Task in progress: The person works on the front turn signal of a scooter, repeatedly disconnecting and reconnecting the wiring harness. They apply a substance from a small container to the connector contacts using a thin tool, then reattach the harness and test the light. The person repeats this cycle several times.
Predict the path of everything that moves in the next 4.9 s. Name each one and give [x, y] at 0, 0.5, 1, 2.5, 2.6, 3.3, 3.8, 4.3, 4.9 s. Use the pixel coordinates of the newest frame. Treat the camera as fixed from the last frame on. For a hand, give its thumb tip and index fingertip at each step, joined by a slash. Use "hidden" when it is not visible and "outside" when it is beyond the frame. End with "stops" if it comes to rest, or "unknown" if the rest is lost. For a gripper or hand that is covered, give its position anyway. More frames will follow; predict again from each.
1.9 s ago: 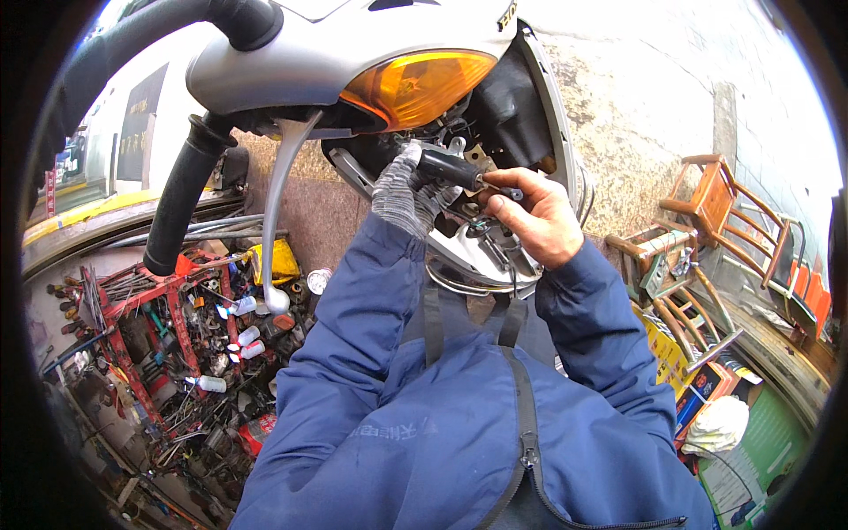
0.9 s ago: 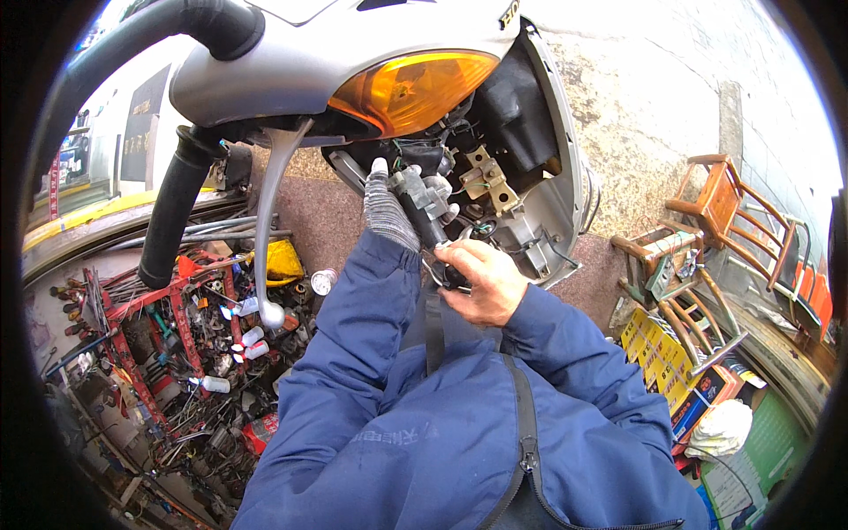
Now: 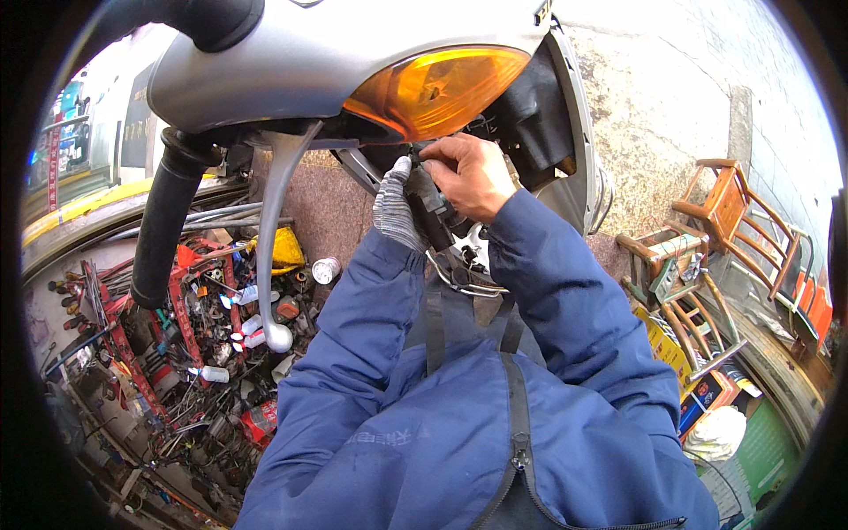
keys on a ring with metal clip: [457, 274] [452, 280] [443, 279] [434, 264] [434, 265] [429, 273] [431, 276] [456, 263] [460, 275]
left hand: [401, 158]/[431, 155] [401, 163]/[430, 162] [394, 168]/[413, 174] [439, 185]/[420, 166] [439, 186]/[420, 167] [426, 169]/[425, 164] [421, 162]/[424, 162] [405, 144]/[423, 158] [401, 142]/[436, 164]
right hand: [431, 166]/[428, 159] [431, 174]/[429, 167] [438, 189]/[439, 179] [433, 174]/[426, 166] [433, 174]/[427, 166] [428, 173]/[423, 166] [435, 162]/[428, 158] [444, 283]/[457, 252] [462, 260]/[449, 266]

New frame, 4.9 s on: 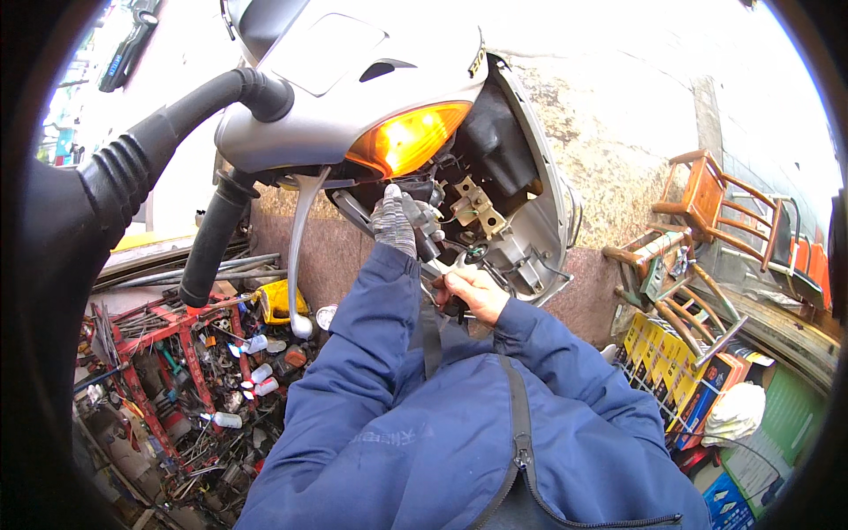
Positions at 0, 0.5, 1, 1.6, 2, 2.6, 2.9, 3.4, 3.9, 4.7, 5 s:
black and grey ignition switch assembly: [419, 223] [421, 225] [420, 226] [417, 228] [415, 229] [413, 226] [414, 226] [415, 222] [405, 227] [396, 247] [394, 251]
keys on a ring with metal clip: [448, 291] [449, 283] [443, 277] [442, 282] [440, 281] [438, 278] [436, 278] [444, 257] [437, 263] [424, 291] [417, 301]
left hand: [387, 185]/[417, 201] [387, 185]/[409, 198] [391, 185]/[407, 202] [383, 189]/[403, 201] [383, 188]/[404, 197] [385, 184]/[401, 195] [388, 185]/[403, 195] [383, 187]/[395, 193] [373, 191]/[384, 194] [373, 212]/[384, 210] [375, 210]/[394, 212]
right hand: [448, 278]/[438, 286] [436, 291]/[442, 284] [437, 286]/[437, 282] [435, 284]/[431, 291] [434, 285]/[431, 289] [431, 284]/[428, 284] [430, 286]/[428, 284] [443, 268]/[444, 257] [432, 269]/[432, 258] [419, 221]/[417, 206] [397, 198]/[385, 188]

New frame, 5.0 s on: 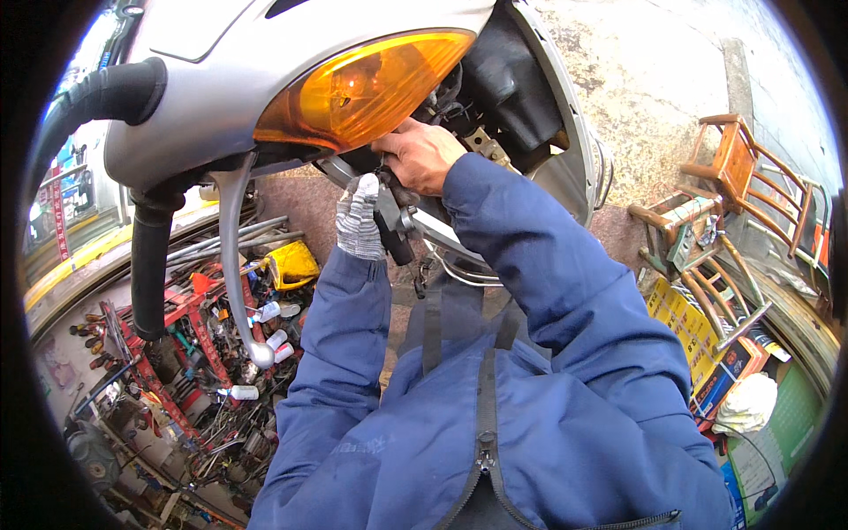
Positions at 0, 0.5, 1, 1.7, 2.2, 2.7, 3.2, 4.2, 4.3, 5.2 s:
black and grey ignition switch assembly: [391, 223] [419, 240] [421, 244] [426, 248] [425, 244] [431, 240] [430, 220] [423, 238] [424, 235] [425, 202]
keys on a ring with metal clip: [420, 281] [433, 307] [436, 312] [433, 311] [436, 305] [438, 293] [434, 290] [428, 285] [426, 287] hidden
left hand: [365, 176]/[389, 175] [402, 201]/[426, 203] [405, 199]/[435, 201] [415, 198]/[439, 199] [403, 189]/[438, 198] [421, 199]/[434, 194] [439, 208]/[432, 191] [420, 200]/[420, 187] [417, 195]/[418, 182] [441, 202]/[432, 184]
right hand: [392, 159]/[378, 148] [439, 187]/[430, 184] [426, 205]/[422, 200] [431, 203]/[424, 198] [431, 198]/[419, 194] [440, 196]/[431, 185] [445, 203]/[436, 197] [463, 256]/[460, 247] [464, 254]/[460, 246] [440, 194]/[434, 187]

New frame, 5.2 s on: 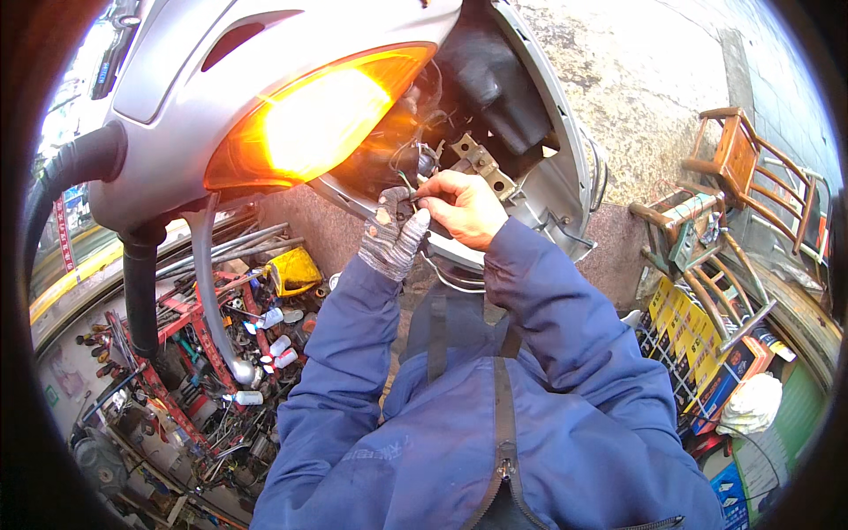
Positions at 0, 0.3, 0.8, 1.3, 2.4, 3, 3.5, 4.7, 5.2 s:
black and grey ignition switch assembly: [409, 213] [405, 212] [405, 212] [405, 211] [401, 240] [400, 237] [402, 233] [405, 223] [408, 204]
keys on a ring with metal clip: hidden hidden hidden hidden [408, 305] [409, 305] [415, 304] [417, 290] [424, 260]
left hand: [425, 213]/[416, 194] [424, 215]/[414, 195] [423, 221]/[411, 195] [424, 214]/[403, 179] [387, 193]/[405, 177] [393, 183]/[410, 175] [389, 187]/[403, 175] [381, 179]/[395, 166] [380, 176]/[376, 161]
right hand: [424, 205]/[418, 199] [424, 207]/[417, 203] [434, 219]/[418, 215] [408, 199]/[412, 203] [401, 228]/[392, 195] [400, 223]/[389, 189] [406, 262]/[390, 187] [412, 254]/[397, 178] [420, 234]/[421, 168]

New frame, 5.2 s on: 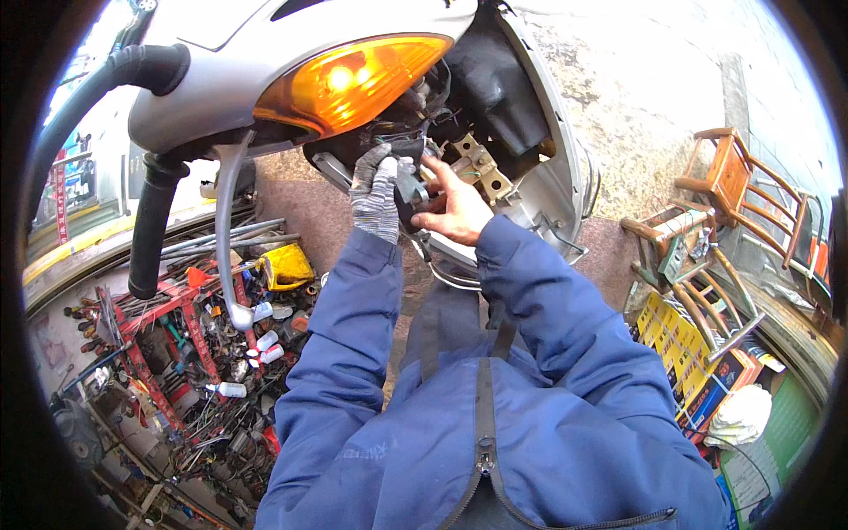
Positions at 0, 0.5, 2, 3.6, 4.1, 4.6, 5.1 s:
black and grey ignition switch assembly: [411, 192] [443, 172] [451, 148] [458, 158] [439, 144] hidden hidden
keys on a ring with metal clip: [423, 246] [471, 227] [476, 220] hidden hidden hidden hidden
left hand: [387, 163]/[384, 150] [414, 157]/[403, 139] [444, 177]/[427, 155] [454, 199]/[445, 184] [442, 244]/[443, 244] [365, 321]/[372, 327] [307, 421]/[312, 420]
right hand: [420, 221]/[426, 160] [459, 197]/[455, 171] [465, 175]/[467, 150] [465, 181]/[473, 160] [474, 208]/[475, 199] [534, 257]/[540, 258] [397, 322]/[404, 317]

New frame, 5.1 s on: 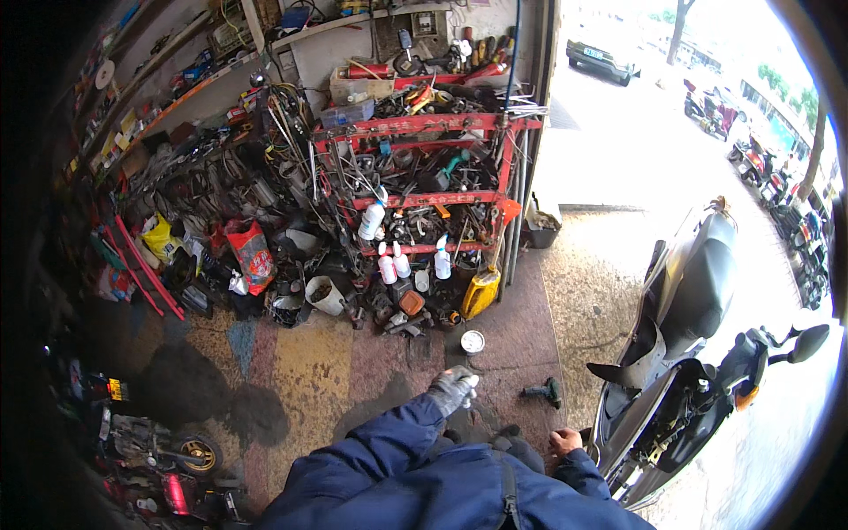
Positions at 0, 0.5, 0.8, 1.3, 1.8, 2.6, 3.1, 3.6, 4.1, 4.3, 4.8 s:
left hand: [475, 379]/[474, 383] [382, 339]/[382, 343] [387, 298]/[386, 303] [398, 259]/[398, 262] [375, 238]/[375, 240] [361, 228]/[361, 231] [370, 229]/[369, 232] [370, 231]/[369, 233] [373, 234]/[373, 236] [374, 232]/[373, 234] [377, 228]/[375, 231]
right hand: [553, 435]/[551, 438] [492, 365]/[495, 369] [490, 331]/[493, 335] [500, 317]/[501, 324] [470, 295]/[471, 302] [445, 246]/[449, 250] [455, 253]/[458, 257] [456, 258]/[460, 263] [458, 257]/[461, 261] stops

